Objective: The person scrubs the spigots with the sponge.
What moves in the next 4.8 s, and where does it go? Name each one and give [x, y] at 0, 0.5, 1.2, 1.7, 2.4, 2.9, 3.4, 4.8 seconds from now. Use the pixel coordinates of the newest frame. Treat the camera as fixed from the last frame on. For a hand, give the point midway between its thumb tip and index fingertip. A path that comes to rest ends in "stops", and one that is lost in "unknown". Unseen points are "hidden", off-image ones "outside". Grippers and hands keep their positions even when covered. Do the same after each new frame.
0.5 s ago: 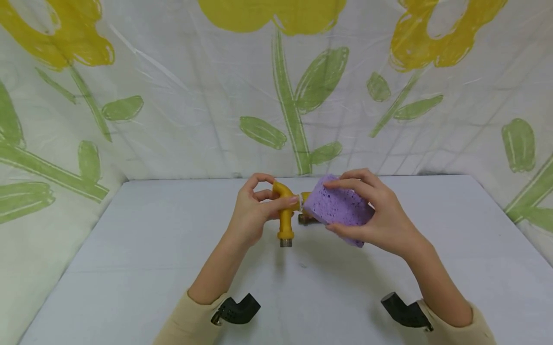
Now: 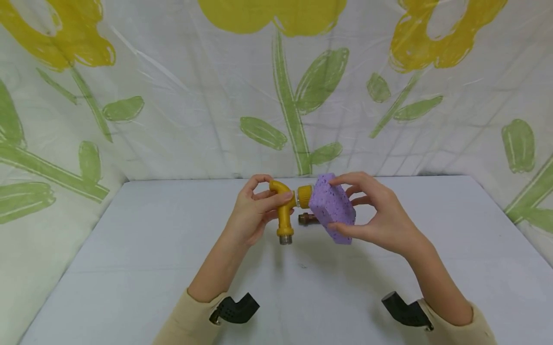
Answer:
right hand: [329, 207] [331, 196] [327, 200] [329, 192] [327, 198] [329, 192] [331, 192] [334, 186]

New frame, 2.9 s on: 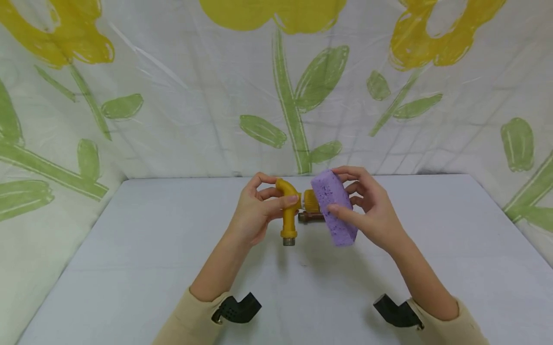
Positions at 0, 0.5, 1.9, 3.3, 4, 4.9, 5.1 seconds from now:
yellow spigot: [291, 206] [289, 201] [293, 204] [278, 193] [265, 195] [266, 206] [266, 207]
purple sponge: [334, 207] [332, 206] [336, 199] [374, 204] stops
left hand: [283, 191] [279, 189] [284, 187] [271, 189] [265, 188] [266, 202] [266, 203]
right hand: [329, 190] [331, 190] [334, 184] [371, 188] [372, 190] [369, 194] [368, 194]

